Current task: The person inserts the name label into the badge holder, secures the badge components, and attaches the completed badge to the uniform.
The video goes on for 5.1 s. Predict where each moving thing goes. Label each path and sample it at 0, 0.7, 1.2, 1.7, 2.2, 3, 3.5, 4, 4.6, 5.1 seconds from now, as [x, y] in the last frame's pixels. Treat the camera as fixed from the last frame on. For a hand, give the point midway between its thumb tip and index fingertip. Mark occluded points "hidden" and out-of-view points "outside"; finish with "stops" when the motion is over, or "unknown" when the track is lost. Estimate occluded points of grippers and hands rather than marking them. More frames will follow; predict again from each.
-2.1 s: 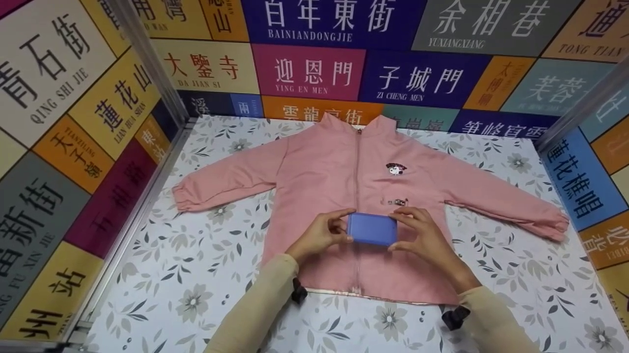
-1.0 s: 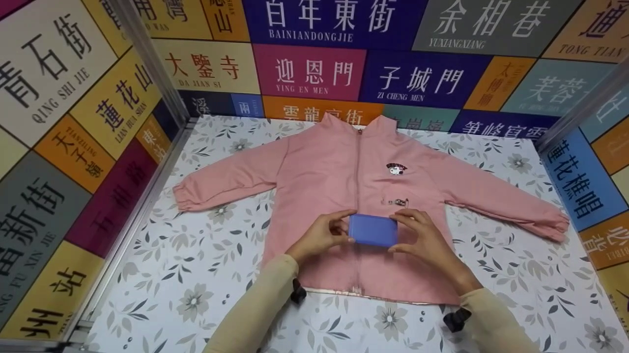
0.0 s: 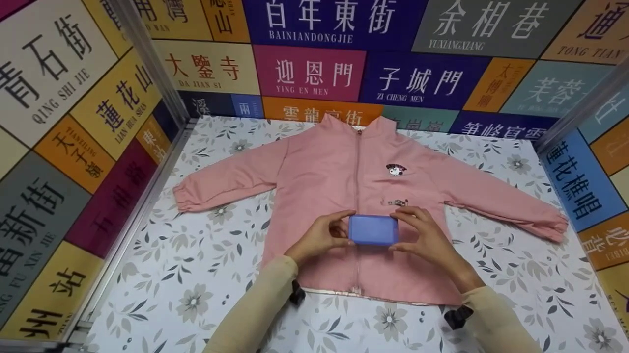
blue badge holder with metal clip: [374, 229] [373, 228] [374, 225] [374, 224] [374, 224] [375, 222] [372, 217] [370, 213] stops
right hand: [396, 227] [395, 227] [395, 224] [395, 223] [395, 223] [397, 223] [401, 217] [411, 194] stops

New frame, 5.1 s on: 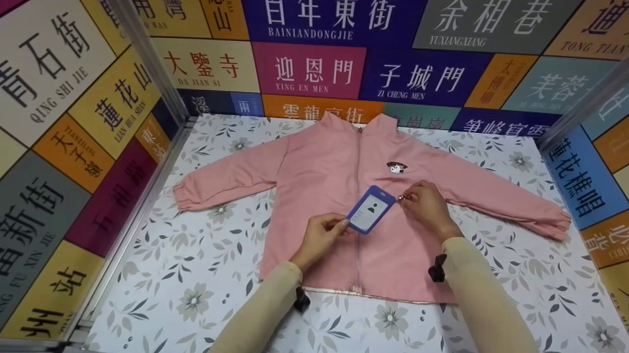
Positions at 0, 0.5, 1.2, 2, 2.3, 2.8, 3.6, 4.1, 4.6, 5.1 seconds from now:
left hand: [356, 217] [356, 216] [359, 213] [361, 214] [360, 216] [361, 216] [361, 213] [359, 204] [372, 186] [380, 181]
right hand: [409, 195] [406, 177] [407, 157] [397, 151] [393, 153] [391, 156] [386, 157] stops

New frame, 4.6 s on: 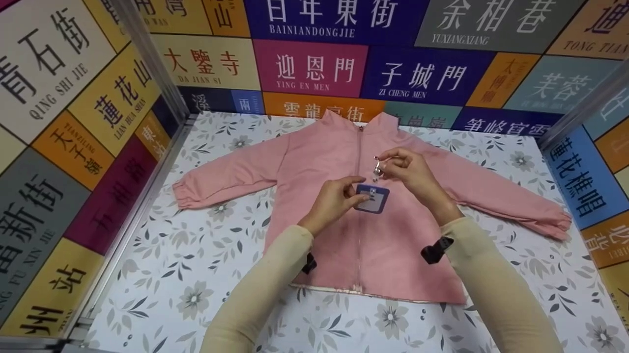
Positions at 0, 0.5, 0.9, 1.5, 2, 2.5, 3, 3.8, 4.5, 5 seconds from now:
blue badge holder with metal clip: [371, 198] [370, 199] [371, 198] [370, 200] [369, 200] [373, 202] [380, 203] [394, 190] [403, 190] [403, 195]
left hand: [373, 185] [382, 180] [383, 178] [383, 181] [382, 180] [385, 179] [391, 179] [403, 166] [401, 152] [396, 156]
right hand: [385, 158] [385, 159] [386, 159] [384, 161] [383, 161] [386, 161] [391, 161] [409, 149] [415, 148] [415, 153]

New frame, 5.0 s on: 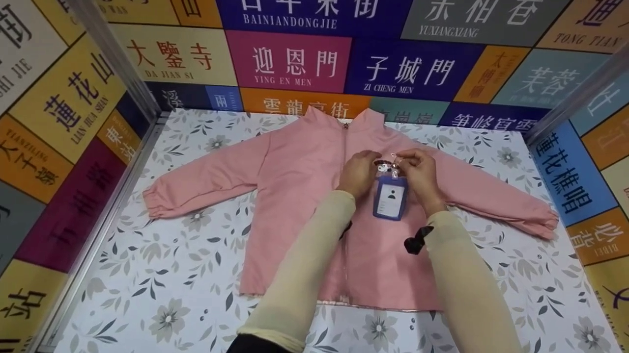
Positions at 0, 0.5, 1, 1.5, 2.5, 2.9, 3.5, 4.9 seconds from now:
right hand: [403, 153] [395, 155] [394, 156] [394, 161] [395, 164] [397, 161] [397, 161] [392, 164]

